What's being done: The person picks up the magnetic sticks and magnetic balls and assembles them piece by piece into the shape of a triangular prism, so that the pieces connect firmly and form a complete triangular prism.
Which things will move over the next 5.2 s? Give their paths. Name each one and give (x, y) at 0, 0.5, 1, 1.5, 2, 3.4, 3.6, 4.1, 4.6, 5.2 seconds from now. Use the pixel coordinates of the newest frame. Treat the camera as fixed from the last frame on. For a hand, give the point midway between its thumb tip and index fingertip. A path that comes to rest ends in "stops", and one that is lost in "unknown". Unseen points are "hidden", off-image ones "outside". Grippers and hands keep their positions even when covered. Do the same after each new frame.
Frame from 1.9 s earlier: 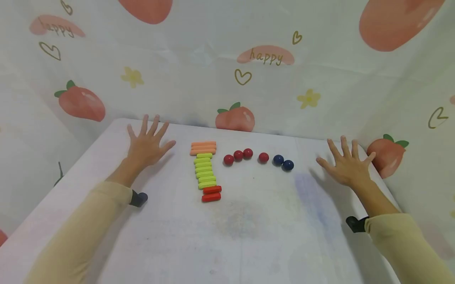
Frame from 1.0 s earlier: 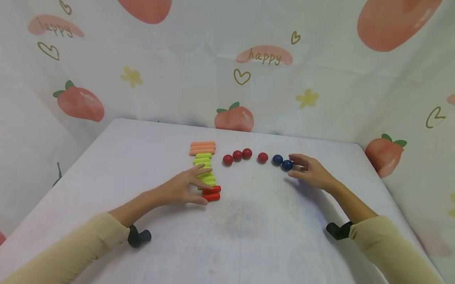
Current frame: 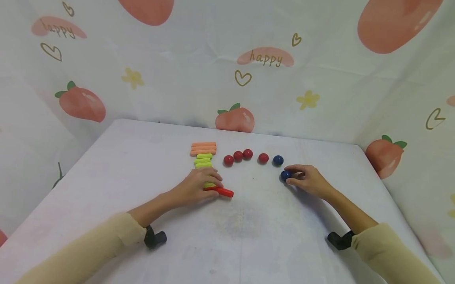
blue magnetic ball: (286, 176) (272, 185) (269, 187) (275, 184) (276, 182) (278, 192) stops
red magnetic stick: (224, 192) (250, 183) (255, 186) (262, 181) (263, 179) (268, 182) stops
red magnetic stick: (212, 190) (212, 190) (212, 190) (212, 190) (212, 190) (212, 190) (213, 190) (216, 190) (249, 193) (260, 194)
red magnetic ball: (228, 161) (228, 161) (228, 161) (228, 161) (231, 164) (259, 171) stops
left hand: (219, 193) (245, 184) (249, 185) (229, 157) (230, 165) (216, 182) (209, 189) (214, 192) (247, 191) (251, 186)
right hand: (285, 176) (270, 186) (267, 188) (273, 185) (274, 183) (276, 194) (275, 196) stops

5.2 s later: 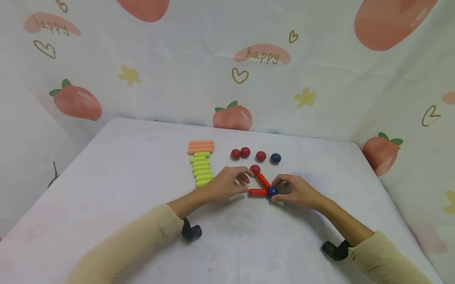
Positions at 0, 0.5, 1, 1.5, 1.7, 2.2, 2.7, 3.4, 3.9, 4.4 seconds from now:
red magnetic ball: (235, 154) (235, 154) (235, 154) (235, 154) (235, 154) (235, 154) (235, 154) (237, 157) (237, 179) (245, 190)
lime green magnetic stick: (206, 184) (206, 184) (206, 183) (215, 183) (223, 182) (249, 177) stops
left hand: (249, 184) (207, 176) (202, 186) (212, 185) (220, 183) (245, 176) (244, 175) (236, 153) (236, 174) (246, 186)

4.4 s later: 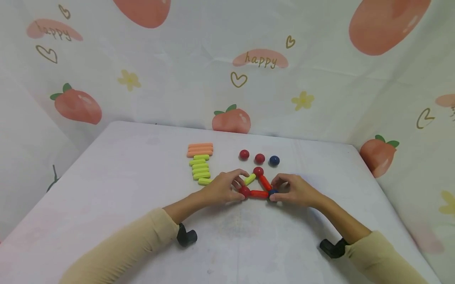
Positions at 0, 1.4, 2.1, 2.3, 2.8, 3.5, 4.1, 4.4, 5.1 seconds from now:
lime green magnetic stick: (204, 181) (204, 181) (204, 181) (208, 182) (230, 175) (262, 162) stops
lime green magnetic stick: (201, 176) (201, 176) (201, 176) (201, 176) (201, 176) (201, 176) (201, 176) (215, 175) (226, 174)
left hand: (245, 188) (237, 179) (205, 180) (204, 181) (228, 177) (261, 163) (219, 161) (210, 171) (223, 171)
right hand: (269, 192) (262, 176) (270, 191) stops

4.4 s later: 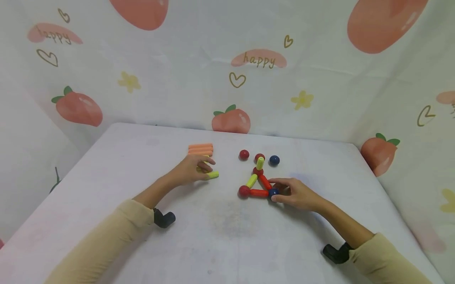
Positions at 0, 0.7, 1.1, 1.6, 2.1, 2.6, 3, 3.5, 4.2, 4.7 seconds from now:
red magnetic ball: (244, 155) (244, 155) (244, 155) (244, 155) (244, 155) (244, 155) (244, 155) (244, 155) (244, 154) (262, 151)
lime green magnetic stick: (211, 175) (222, 173) (245, 182) (245, 183) (243, 179) (242, 182) (247, 184) stops
left hand: (209, 172) (222, 171) (246, 181) (246, 186) (242, 181) (241, 185) (246, 190) (238, 160) (244, 154) (260, 150)

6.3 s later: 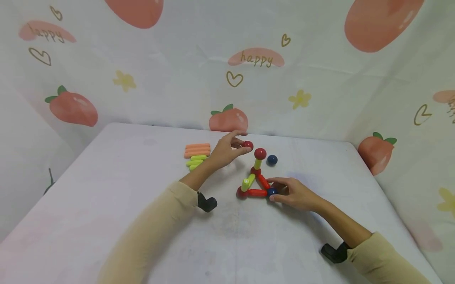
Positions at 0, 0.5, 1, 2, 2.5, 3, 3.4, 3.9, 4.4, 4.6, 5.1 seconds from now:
red magnetic ball: (247, 146) (248, 176) (247, 174) (247, 175) (247, 175) (247, 175) (247, 175) (247, 176) (247, 175) (247, 175) (248, 180)
long peach magnetic stick: (197, 153) (197, 153) (197, 153) (197, 153) (197, 153) (211, 148) (241, 161) (249, 165) (249, 165) (252, 165) (253, 169)
left hand: (247, 142) (248, 172) (247, 175) (184, 153) (185, 152) (202, 136) (238, 149) (248, 157) (249, 159) (251, 156) (255, 156)

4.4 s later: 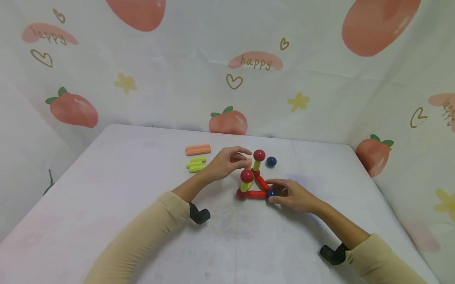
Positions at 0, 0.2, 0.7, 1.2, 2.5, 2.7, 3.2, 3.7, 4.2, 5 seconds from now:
blue magnetic ball: (272, 193) (271, 193) (271, 193) (271, 194) (271, 193) (271, 193) (271, 193) (271, 193) (271, 193) (253, 196)
red magnetic stick: (257, 194) (256, 194) (256, 194) (256, 195) (256, 195) (256, 195) (256, 195) (256, 195) (256, 195) (244, 185)
red magnetic ball: (242, 194) (241, 194) (241, 194) (241, 194) (241, 194) (241, 194) (241, 195) (241, 195) (241, 195) (237, 175)
red magnetic ball: (247, 176) (246, 176) (248, 181) (247, 180) (247, 180) (247, 181) (247, 180) (247, 178) (247, 178) (238, 158)
lime green magnetic stick: (250, 185) (250, 185) hidden hidden hidden hidden hidden hidden hidden (250, 175)
lime green magnetic stick: (244, 187) (244, 187) (244, 189) (244, 190) (244, 190) (244, 190) (244, 189) (244, 188) (244, 188) (236, 168)
lime green magnetic stick: hidden hidden hidden hidden (221, 166) (231, 161) (252, 165) (254, 166) (253, 166) (253, 156)
left hand: (249, 160) (251, 157) (254, 157) (238, 154) (216, 164) (227, 158) (249, 162) (251, 165) (240, 173) (235, 170)
right hand: (266, 192) (266, 192) (266, 192) (266, 193) (265, 192) (266, 192) (266, 192) (265, 192) (266, 192) (265, 178)

